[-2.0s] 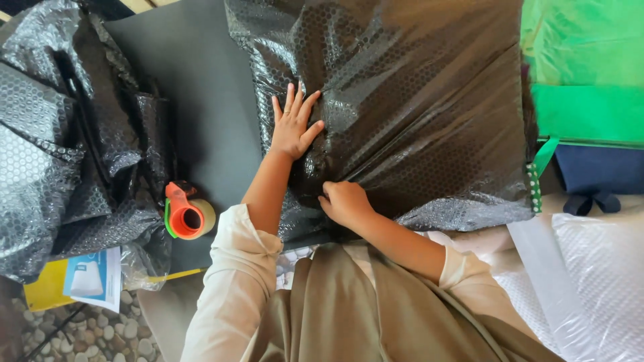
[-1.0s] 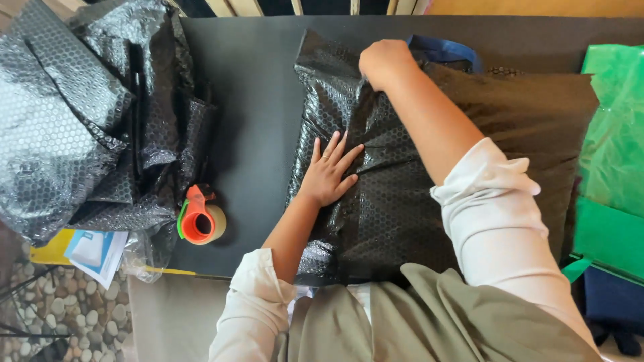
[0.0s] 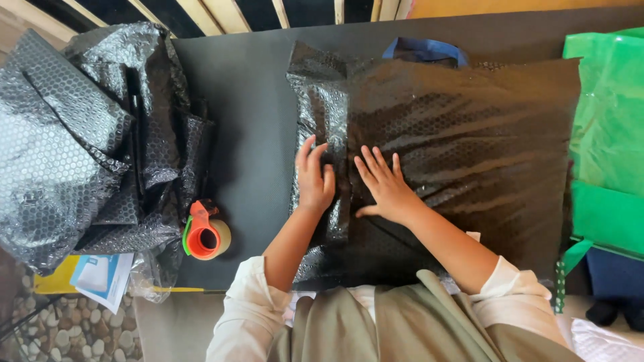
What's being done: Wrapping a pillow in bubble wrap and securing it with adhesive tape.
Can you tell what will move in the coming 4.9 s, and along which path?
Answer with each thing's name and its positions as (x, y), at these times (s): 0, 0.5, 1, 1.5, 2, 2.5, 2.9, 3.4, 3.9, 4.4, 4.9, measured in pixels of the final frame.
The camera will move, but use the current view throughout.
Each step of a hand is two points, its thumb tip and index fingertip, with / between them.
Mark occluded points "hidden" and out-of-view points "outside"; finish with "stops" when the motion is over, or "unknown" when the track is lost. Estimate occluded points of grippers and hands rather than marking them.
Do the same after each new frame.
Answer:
pillow in black bubble wrap: (433, 166) (427, 179) (425, 186) (424, 192) (427, 188) (423, 180) (407, 163) (399, 167) (394, 172) stops
left hand: (330, 168)/(330, 147) (334, 226)/(340, 196) (346, 254)/(346, 211) (347, 243)/(352, 211) (341, 236)/(341, 213) (305, 219)/(284, 194) (320, 218)/(278, 186) (318, 222)/(317, 196) (327, 235)/(330, 209) (340, 248)/(329, 237) (339, 250)/(328, 251)
right hand: (361, 218)/(354, 159) (347, 228)/(365, 213) (365, 257)/(368, 253) (344, 262)/(343, 258) (367, 262)/(370, 256) (547, 231)/(572, 225) (507, 197)/(544, 188) (390, 229)/(401, 194) (391, 226)/(377, 200) (345, 260)/(356, 210) (360, 261)/(361, 210)

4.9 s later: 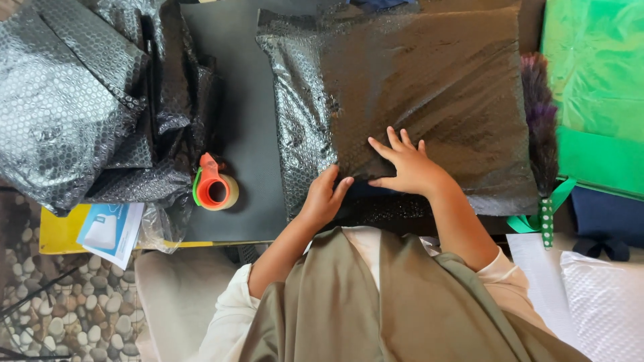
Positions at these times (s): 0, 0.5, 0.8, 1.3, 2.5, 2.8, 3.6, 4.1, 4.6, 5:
orange tape dispenser: (215, 187) (215, 187) (215, 187) (215, 185) (346, 235) (353, 227) (350, 228) (348, 226) (353, 219) (363, 218)
left hand: (350, 179)/(339, 182) (340, 194)/(327, 186) (308, 192)/(301, 191) (237, 201)/(191, 174) (347, 290)/(325, 212) (364, 280)/(334, 214) (360, 274)/(332, 217) (359, 270)/(337, 218) (365, 264)/(345, 211) (378, 264)/(357, 210)
right hand: (370, 184)/(370, 141) (362, 197)/(354, 154) (364, 205)/(354, 154) (351, 199)/(350, 155) (396, 215)/(389, 199) (405, 212)/(401, 196) (401, 211)/(400, 197) (396, 208)/(401, 197) (394, 198)/(399, 197) (403, 200)/(405, 204)

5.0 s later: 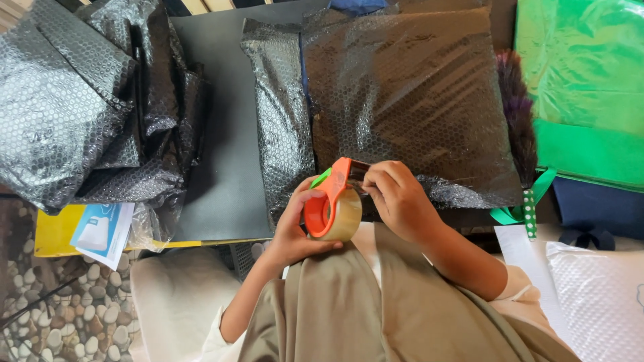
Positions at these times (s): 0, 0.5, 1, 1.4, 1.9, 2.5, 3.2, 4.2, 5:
orange tape dispenser: (333, 204) (341, 205) (348, 209) (340, 204) (333, 215) (329, 223) (310, 237) (273, 263) (201, 203)
strip of clear tape: hidden hidden hidden (386, 185) (398, 177) (379, 185) (348, 213) (321, 236) (363, 216)
left hand: (344, 245)/(323, 194) (345, 250)/(331, 206) (344, 236)/(335, 226) (342, 233)/(323, 226) (327, 243)/(315, 233) (318, 244)/(303, 243) (301, 260)/(284, 263) (260, 281)/(246, 285) (217, 217)/(203, 226)
right hand: (366, 183)/(368, 186) (373, 199)/(378, 200) (375, 196)/(387, 195) (397, 183)/(410, 182) (424, 160)/(437, 159) (391, 172)/(393, 161) (354, 204)/(357, 204) (327, 221)/(329, 221) (383, 198)/(382, 190)

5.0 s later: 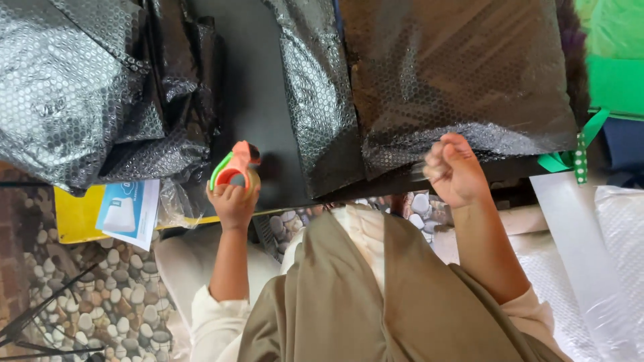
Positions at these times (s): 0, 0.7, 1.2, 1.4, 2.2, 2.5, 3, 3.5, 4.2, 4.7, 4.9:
pillow in black bubble wrap: (423, 68) (423, 68) (423, 51) (429, 48) (430, 52) (429, 50) (425, 55) (423, 45) (426, 36) stops
strip of clear tape: (423, 169) (425, 56) (436, 73) (418, 24) (408, 49) (411, 47) (400, 42) outside outside outside outside
left hand: (256, 185)/(241, 197) (363, 101)/(341, 64) (361, 84)/(350, 67) (351, 87)/(333, 69) (360, 83)/(349, 75) (372, 71)/(358, 71) (355, 65)/(342, 66) (357, 68)/(345, 73) (359, 61)/(350, 63) (357, 64)/(343, 63) (372, 77)/(351, 81)
right hand: (446, 147)/(444, 139) (443, 68)/(451, 48) (460, 52)/(463, 45) (439, 42)/(432, 36) (430, 52)/(414, 42) (433, 52)/(417, 42) (401, 59)/(402, 43) outside outside outside outside

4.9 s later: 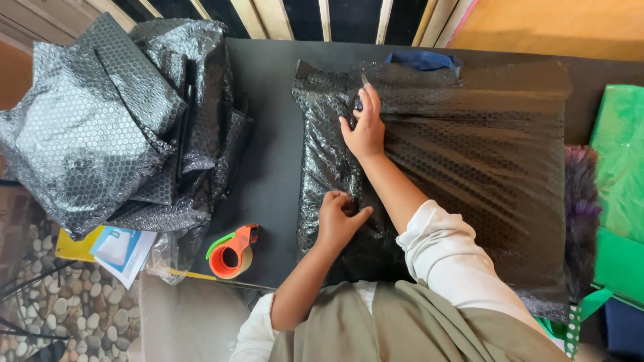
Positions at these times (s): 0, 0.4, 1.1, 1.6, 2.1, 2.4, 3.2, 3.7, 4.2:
pillow in black bubble wrap: (433, 179) (436, 179) (436, 180) (439, 182) (428, 189) (425, 192) (425, 192) (431, 192) (432, 199)
strip of clear tape: (364, 80) (363, 84) (360, 87) (375, 87) (371, 137) (354, 184) (349, 191) (357, 189) (352, 192)
left hand: (371, 211)/(353, 204) (369, 228)/(357, 233) (352, 241)/(365, 218) (360, 223)/(355, 192) (356, 204)/(351, 190) (345, 195)/(348, 182) (345, 194)/(342, 193) (350, 193)/(341, 191) (337, 190)/(337, 191)
right hand: (341, 118)/(360, 90) (342, 119)/(357, 93) (341, 117)/(352, 100) (348, 110)/(371, 88) (385, 136)/(386, 135) (371, 173)/(363, 175) (352, 187)/(355, 185) (366, 185)/(368, 180) (367, 193)/(370, 190)

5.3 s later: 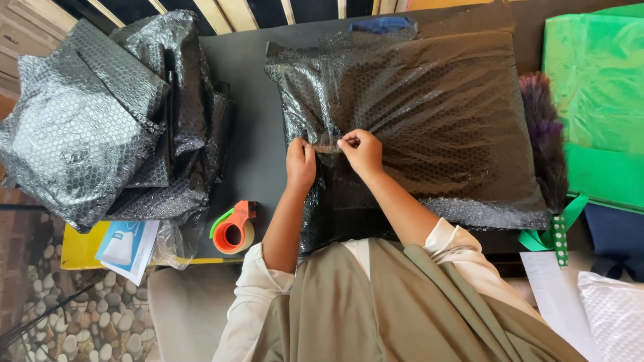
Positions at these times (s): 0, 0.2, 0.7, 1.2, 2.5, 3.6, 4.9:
pillow in black bubble wrap: (404, 133) (403, 132) (402, 132) (401, 132) (393, 130) (389, 128) (405, 132)
strip of clear tape: (326, 147) (323, 150) (325, 147) (321, 144) (331, 132) (312, 144) (332, 139)
left hand: (307, 144)/(308, 148) (307, 149)/(309, 152) (308, 147)/(314, 151) (306, 148)/(312, 151) (334, 177)/(334, 152) (307, 144)/(306, 149) (320, 192)/(294, 178)
right hand: (340, 143)/(345, 139) (339, 145)/(344, 140) (344, 139)/(354, 122) (318, 166)/(328, 137) (330, 139)/(332, 132) (314, 153)/(317, 140) (516, 166)/(540, 153)

